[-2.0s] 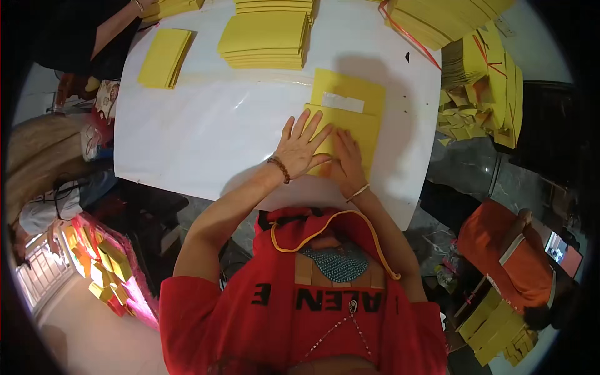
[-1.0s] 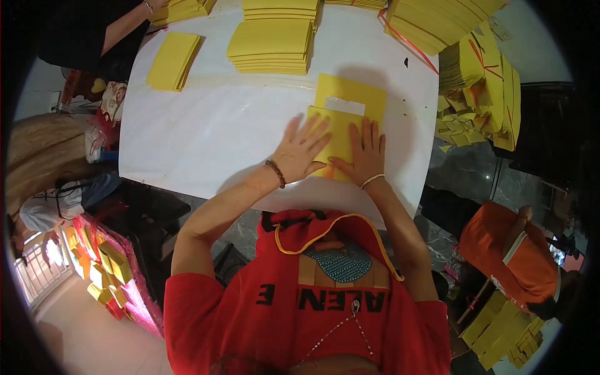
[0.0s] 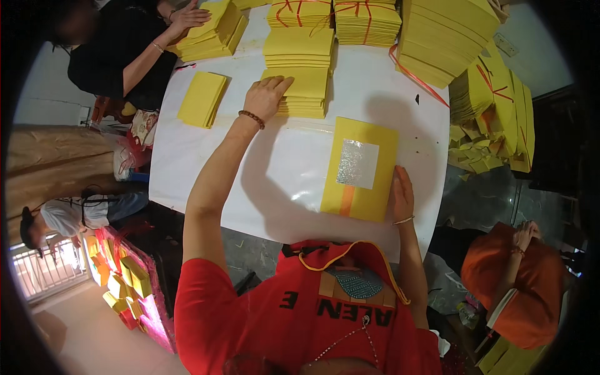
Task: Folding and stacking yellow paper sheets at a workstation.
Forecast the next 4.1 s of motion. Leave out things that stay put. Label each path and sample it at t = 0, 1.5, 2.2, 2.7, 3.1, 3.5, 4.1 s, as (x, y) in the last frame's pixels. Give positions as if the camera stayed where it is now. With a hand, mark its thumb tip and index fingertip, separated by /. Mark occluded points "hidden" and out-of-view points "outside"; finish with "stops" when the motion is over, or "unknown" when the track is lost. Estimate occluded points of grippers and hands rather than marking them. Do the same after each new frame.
yellow paper sheets with square silver foil: (358, 169) (343, 159) (341, 162) (358, 164) stops
left hand: (278, 94)/(291, 78) (320, 215)/(334, 193) (320, 206)/(326, 201) (334, 197)/(330, 195) (333, 195)/(329, 194) (333, 189)/(330, 189) (333, 189)/(331, 189)
right hand: (396, 181)/(397, 168) (357, 199)/(358, 188) (358, 195)/(358, 189) (396, 189)/(376, 184) (396, 187)/(378, 182) (389, 191)/(380, 180) (375, 199)/(380, 180)

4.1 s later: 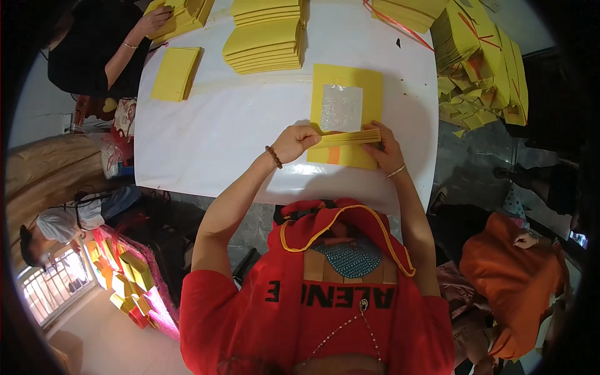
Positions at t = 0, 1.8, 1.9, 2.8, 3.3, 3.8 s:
left hand: (318, 139)/(316, 141) (316, 145)/(316, 144) (316, 146)/(316, 144) (308, 140)/(323, 129) (316, 135)/(316, 131) (317, 121)/(314, 123)
right hand: (365, 147)/(368, 127) (365, 145)/(367, 127) (366, 145)/(367, 128) (376, 154)/(369, 146) (369, 147)/(369, 135) (368, 131)/(376, 117)

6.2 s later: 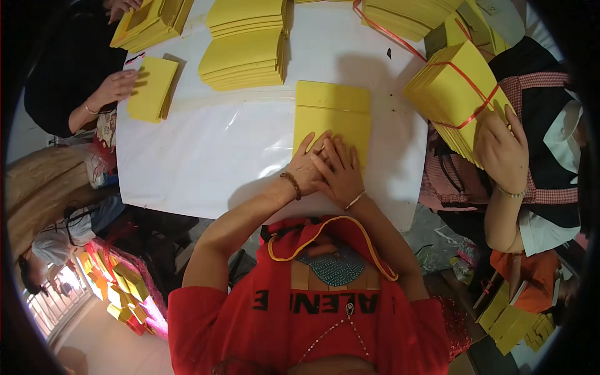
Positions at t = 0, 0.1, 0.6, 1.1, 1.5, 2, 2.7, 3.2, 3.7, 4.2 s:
yellow paper sheets with square silver foil: (332, 135) (333, 135) (332, 134) (333, 135) (335, 134) (332, 135) (243, 39) (255, 51) hidden hidden
left hand: (331, 175)/(344, 150) (332, 175)/(343, 148) (319, 153)/(325, 122) (317, 155)/(323, 132) (320, 163)/(323, 132) (324, 156)/(332, 133) (220, 56)/(230, 34) (242, 76)/(250, 58) (234, 63)/(225, 63) (230, 83)/(236, 62)
right hand: (316, 180)/(319, 152) (316, 183)/(320, 152) (323, 165)/(332, 138) (335, 151)/(344, 123) (336, 144)/(347, 117) (339, 138)/(349, 113) (370, 134)/(377, 116) (275, 52)/(281, 53) (271, 63)/(293, 59) (273, 80)/(283, 61)

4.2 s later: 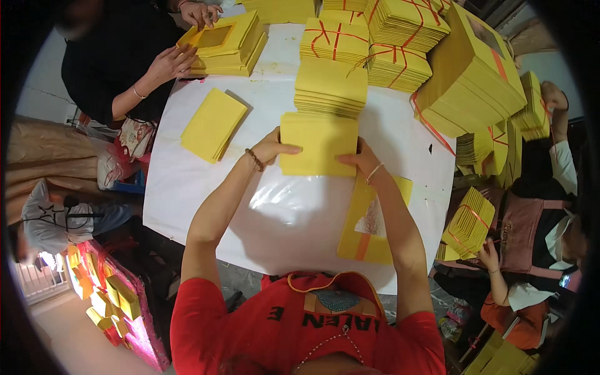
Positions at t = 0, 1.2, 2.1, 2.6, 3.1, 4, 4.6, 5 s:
stack of folded yellow paper: (319, 144) (327, 137) (345, 162) (324, 166) (316, 169) (321, 130) stops
left hand: (302, 152)/(303, 128) (309, 157)/(285, 109) (330, 168)/(324, 118) (301, 184)/(280, 128) (300, 185)/(290, 142) (303, 120)/(296, 113) (316, 147)/(324, 135) (316, 146)/(322, 133)
right hand: (338, 158)/(344, 138) (336, 160)/(350, 123) (372, 168)/(350, 155) (335, 188)/(351, 159) (329, 190)/(337, 158) (350, 121)/(350, 125) (341, 132)/(350, 118) (393, 155)/(392, 143)

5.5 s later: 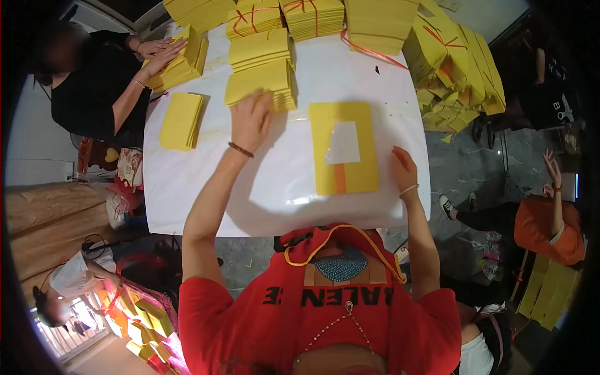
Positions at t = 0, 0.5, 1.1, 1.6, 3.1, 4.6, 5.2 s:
left hand: (268, 112)/(272, 93) (328, 191)/(333, 179) (324, 188)/(329, 181) (326, 187)/(332, 180) (331, 191)/(332, 176) (326, 189)/(336, 181) (328, 184)/(327, 181)
right hand: (393, 157)/(393, 148) (367, 169)/(365, 165) (372, 162)/(367, 144) (377, 147)/(371, 136) (355, 166)/(355, 151) (369, 176)/(364, 166) (368, 171)/(365, 163)

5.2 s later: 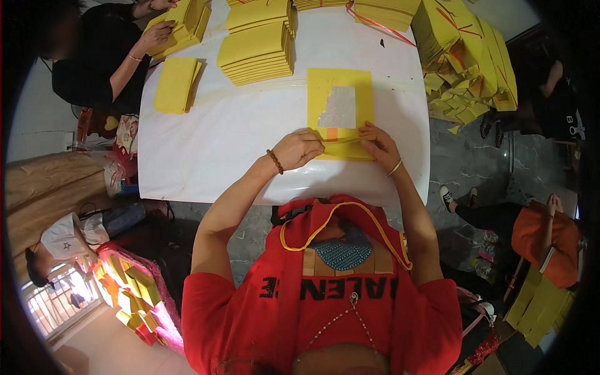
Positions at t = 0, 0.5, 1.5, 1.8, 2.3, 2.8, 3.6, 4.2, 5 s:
yellow paper sheets with torn silver foil: (339, 112) (340, 112) (339, 114) (339, 114) (340, 113) (340, 113) (340, 131) stops
left hand: (320, 154)/(319, 151) (316, 152)/(316, 151) (316, 152)/(311, 151) (316, 154)/(311, 153) (315, 153)/(314, 149) (309, 145)/(319, 128) (309, 151)/(311, 145) (311, 129)/(308, 125) (310, 127)/(302, 119)
right hand: (364, 145)/(362, 136) (365, 146)/(363, 136) (359, 160)/(358, 134) (357, 160)/(361, 128) (360, 152)/(360, 135) (366, 148)/(362, 136) (361, 164)/(359, 149) (356, 135)/(365, 116) (353, 134)/(361, 118)

